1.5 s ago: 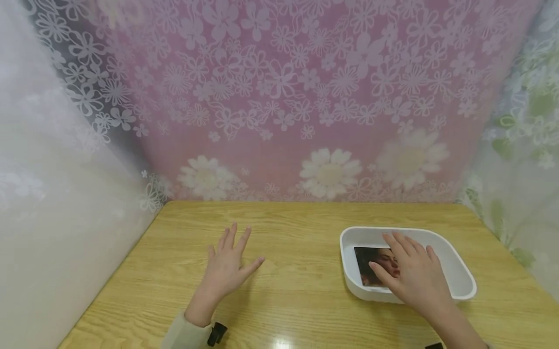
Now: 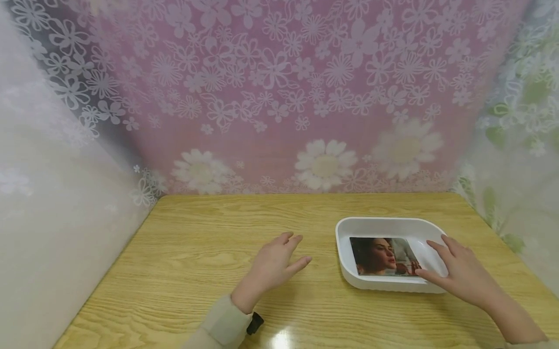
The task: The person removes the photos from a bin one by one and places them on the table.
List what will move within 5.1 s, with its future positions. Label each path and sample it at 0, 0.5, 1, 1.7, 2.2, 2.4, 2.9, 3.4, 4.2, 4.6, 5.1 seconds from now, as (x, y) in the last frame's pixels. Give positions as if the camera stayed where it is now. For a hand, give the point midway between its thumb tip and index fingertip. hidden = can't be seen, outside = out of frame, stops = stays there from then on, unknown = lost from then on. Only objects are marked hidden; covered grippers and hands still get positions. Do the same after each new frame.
photo of a woman's face: (385, 257) (385, 257) (385, 257) (389, 256) (396, 260) (404, 261) stops
left hand: (313, 246) (341, 241) (376, 237) (386, 246) (389, 245) (392, 248) (384, 254) (383, 258) (384, 256) (392, 253) (393, 250)

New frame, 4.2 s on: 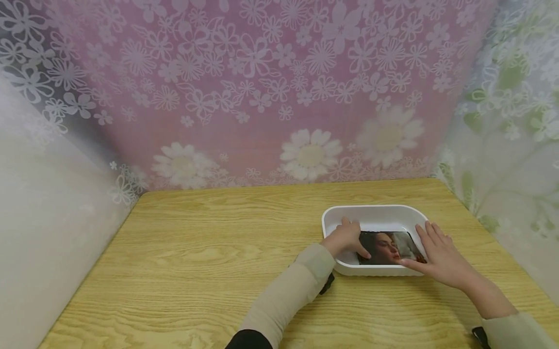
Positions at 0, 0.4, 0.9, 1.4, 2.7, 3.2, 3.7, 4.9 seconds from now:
photo of a woman's face: (389, 248) (387, 245) (388, 244) (375, 219) (289, 227) stops
left hand: (369, 244) (377, 241) (377, 238) (361, 215) (289, 230) (289, 232) (299, 227) (371, 241)

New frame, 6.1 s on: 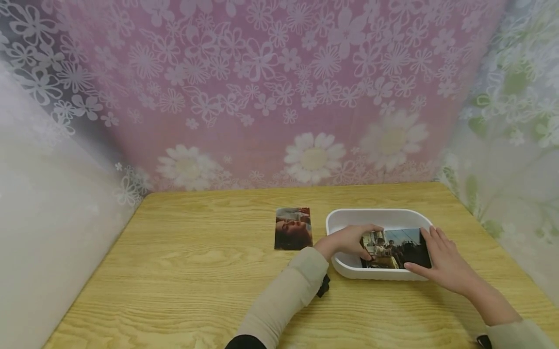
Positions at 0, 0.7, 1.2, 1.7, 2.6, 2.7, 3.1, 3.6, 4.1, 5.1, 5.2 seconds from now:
photo of an outdoor scene with blue sky: (395, 248) (394, 240) (375, 212) (297, 201) (241, 224) (242, 224) (244, 223) (244, 225) (243, 228) stops
left hand: (384, 244) (382, 234) (360, 212) (289, 206) (240, 225) (240, 226) (241, 228) (238, 234) (241, 252) stops

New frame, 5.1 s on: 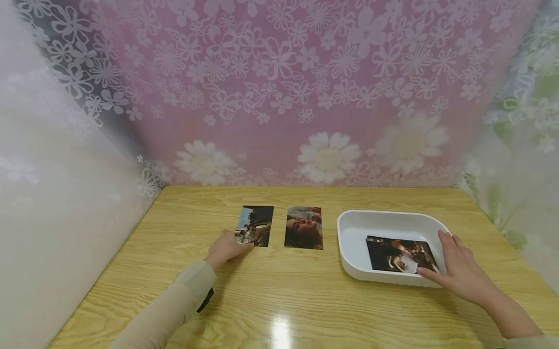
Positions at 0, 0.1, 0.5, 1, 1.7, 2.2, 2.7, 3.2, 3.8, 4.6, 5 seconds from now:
left hand: (252, 250) (252, 249) (262, 221) (315, 211) (380, 220) (392, 238) (390, 246) (389, 248) (389, 250) (398, 247) (398, 243)

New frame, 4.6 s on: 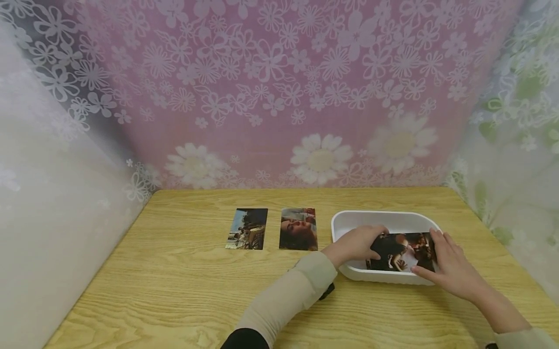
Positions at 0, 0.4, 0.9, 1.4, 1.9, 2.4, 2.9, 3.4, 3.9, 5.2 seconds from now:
photo of a dancing couple: (399, 252) (399, 251) (400, 254) (399, 255) (384, 220) (307, 199) (219, 215) (200, 225) stops
left hand: (390, 245) (391, 242) (389, 248) (390, 248) (370, 219) (294, 206) (213, 222) (194, 231) (194, 239) (320, 211)

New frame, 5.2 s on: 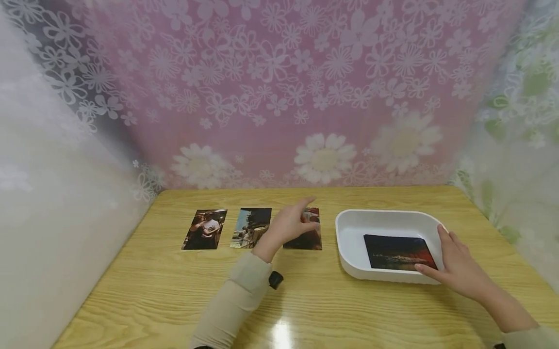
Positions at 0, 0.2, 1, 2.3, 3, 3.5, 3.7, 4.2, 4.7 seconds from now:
photo of a ship at dusk: (399, 252) (399, 252) (399, 252) (405, 250) (404, 248) (381, 213) (352, 203) (255, 224) (187, 263)
left hand: (324, 211) (350, 218) (385, 239) (393, 246) (394, 242) (366, 214) (338, 208) (245, 235) (181, 273)

